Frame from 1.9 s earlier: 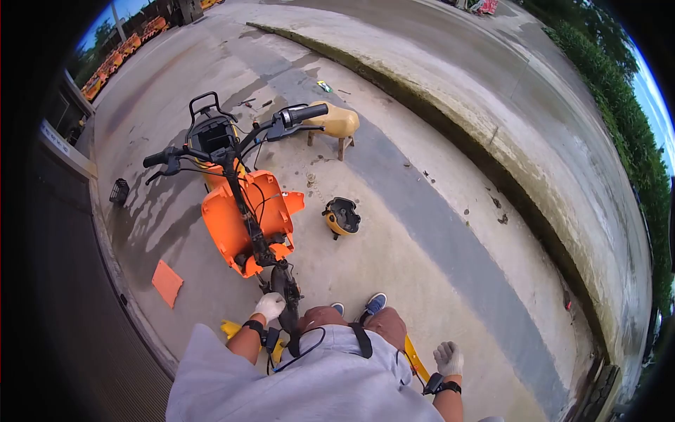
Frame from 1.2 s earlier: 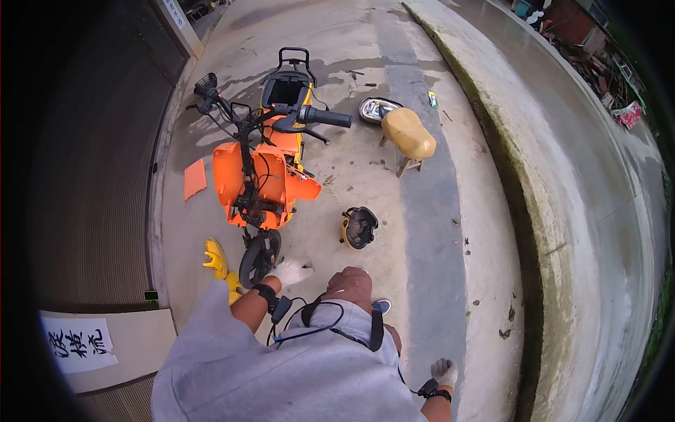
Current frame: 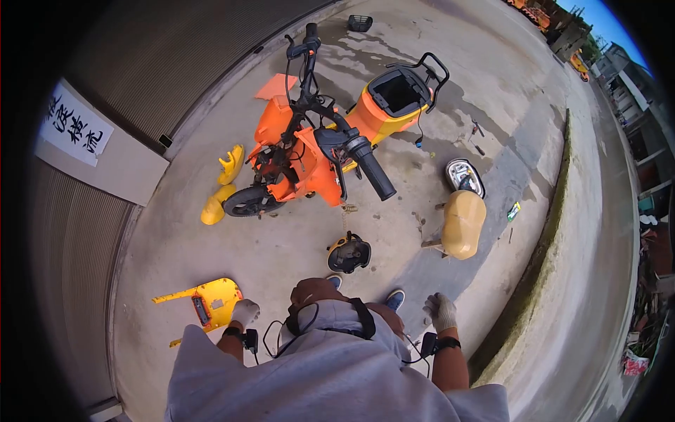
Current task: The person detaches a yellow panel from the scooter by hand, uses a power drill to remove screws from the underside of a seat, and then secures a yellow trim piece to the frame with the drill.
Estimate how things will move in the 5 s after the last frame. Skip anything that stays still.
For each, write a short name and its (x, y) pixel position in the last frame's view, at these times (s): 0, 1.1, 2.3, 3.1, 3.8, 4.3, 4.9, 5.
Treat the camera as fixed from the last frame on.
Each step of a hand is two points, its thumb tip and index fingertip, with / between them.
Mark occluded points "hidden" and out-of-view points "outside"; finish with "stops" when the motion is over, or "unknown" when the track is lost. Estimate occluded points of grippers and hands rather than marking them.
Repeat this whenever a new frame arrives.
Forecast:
long yellow side trim panel: (349, 166) (349, 166) (349, 166) (338, 174) (346, 164) (343, 166) (338, 170) (337, 171)
left hand: (256, 307)/(258, 311) (322, 321)/(322, 324) (333, 199)/(332, 205) (297, 201)/(292, 204) (324, 177)/(325, 179) (341, 160)/(347, 160) (346, 158)/(348, 158) (347, 158)/(349, 158)
right hand: (440, 294)/(435, 295) (468, 238)/(465, 241) (391, 169)/(390, 174) (355, 173)/(352, 168) (360, 163)/(362, 152) (358, 157)/(355, 153) stops

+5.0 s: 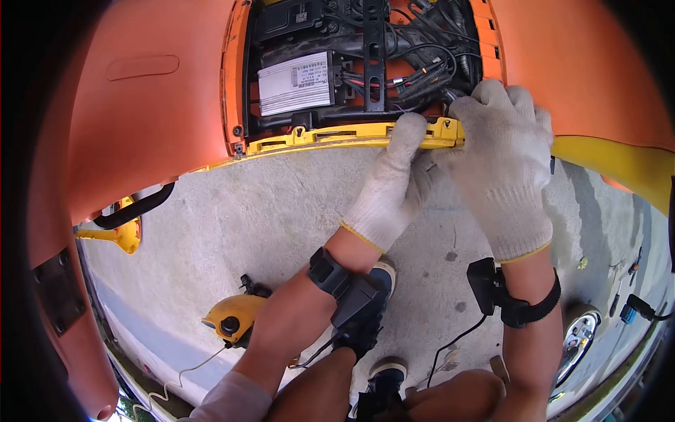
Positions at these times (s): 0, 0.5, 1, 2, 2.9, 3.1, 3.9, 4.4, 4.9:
long yellow side trim panel: (350, 135) (347, 136) (357, 132) (397, 141) (375, 134) (362, 132) (376, 134) (395, 139) (381, 137)
left hand: (417, 114)/(433, 118) (416, 122)/(434, 119) (433, 151)/(424, 135) (423, 152)/(423, 138) (371, 93)/(413, 92) (406, 98)/(446, 113) (393, 108)/(436, 131) (276, 138)/(312, 125) (255, 121)/(288, 108)
right hand: (455, 143)/(464, 109) (454, 150)/(451, 114) (506, 152)/(499, 123) (499, 151)/(496, 144) (488, 138)/(478, 108) (489, 129)/(482, 107) (523, 161)/(517, 142) (425, 164)/(442, 150) (412, 149)/(419, 131)

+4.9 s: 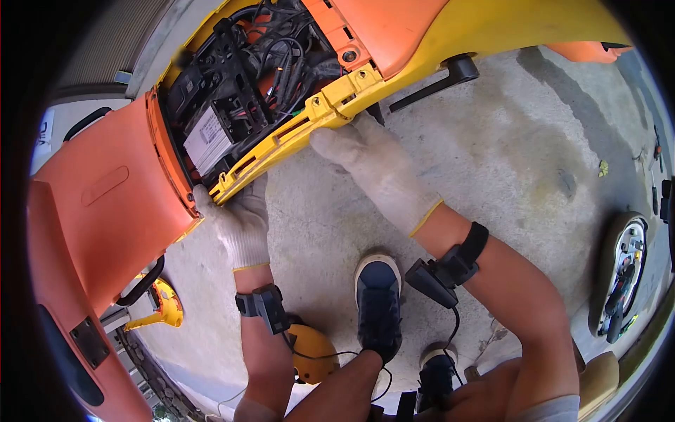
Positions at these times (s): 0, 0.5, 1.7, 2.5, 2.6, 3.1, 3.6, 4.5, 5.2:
long yellow side trim panel: (272, 150) (273, 148) (271, 153) (271, 150) (270, 149) (268, 154) (256, 160) (254, 162) (265, 153)
left hand: (192, 186)/(221, 160) (189, 190)/(219, 162) (192, 192)/(221, 169) (191, 191)/(223, 169) (192, 190)/(224, 169) (205, 201)/(236, 178) (172, 248)/(176, 238) (169, 233)/(173, 224) (219, 180)/(257, 156)
right hand: (312, 142)/(332, 118) (322, 135)/(332, 117) (338, 122)/(342, 124) (333, 123)/(342, 122) (331, 120)/(340, 120) (335, 117)/(343, 130) (329, 128)/(334, 124) (329, 114)/(330, 106) (322, 130)/(336, 111)

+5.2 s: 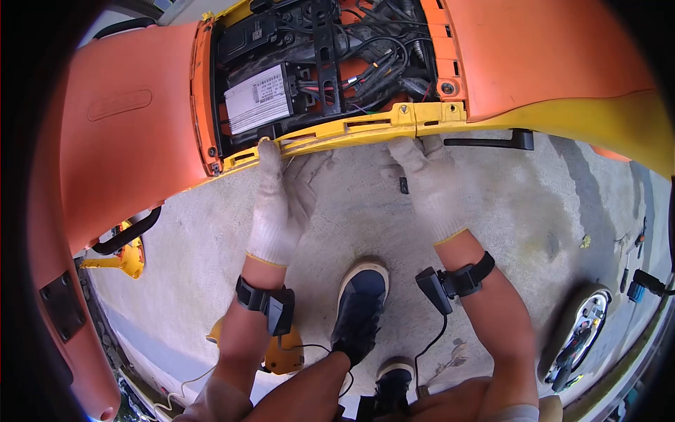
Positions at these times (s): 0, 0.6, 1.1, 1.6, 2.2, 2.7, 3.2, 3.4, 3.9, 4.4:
long yellow side trim panel: (319, 136) (335, 123) (320, 118) (300, 135) (290, 136) (294, 135) (292, 135) (301, 134) (329, 128) (306, 150)
left hand: (265, 146)/(301, 135) (281, 118)/(320, 115) (283, 116)/(305, 118) (283, 119)/(313, 116) (238, 134)/(278, 132) (249, 137)/(275, 135) (239, 140)/(277, 129) (238, 142)/(275, 131) (239, 142)/(264, 150) (265, 256)/(264, 245)
right hand: (386, 138)/(397, 124) (386, 132)/(394, 126) (401, 117)/(384, 133) (424, 99)/(388, 123) (425, 98)/(394, 126) (437, 98)/(401, 127) (426, 137)/(423, 159) (483, 173)/(474, 173) (523, 289)/(513, 273) outside

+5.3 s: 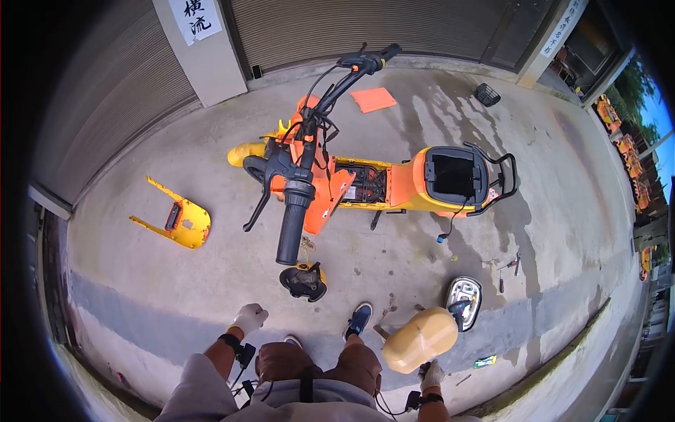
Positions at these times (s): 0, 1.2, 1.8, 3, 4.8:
left hand: (265, 313)/(262, 319) (209, 361)/(212, 362) (225, 388)/(228, 391) (222, 347)/(224, 347) unknown
right hand: (436, 358)/(428, 364) (293, 200)/(329, 187) (311, 202)/(333, 203) (297, 228)/(318, 216) unknown

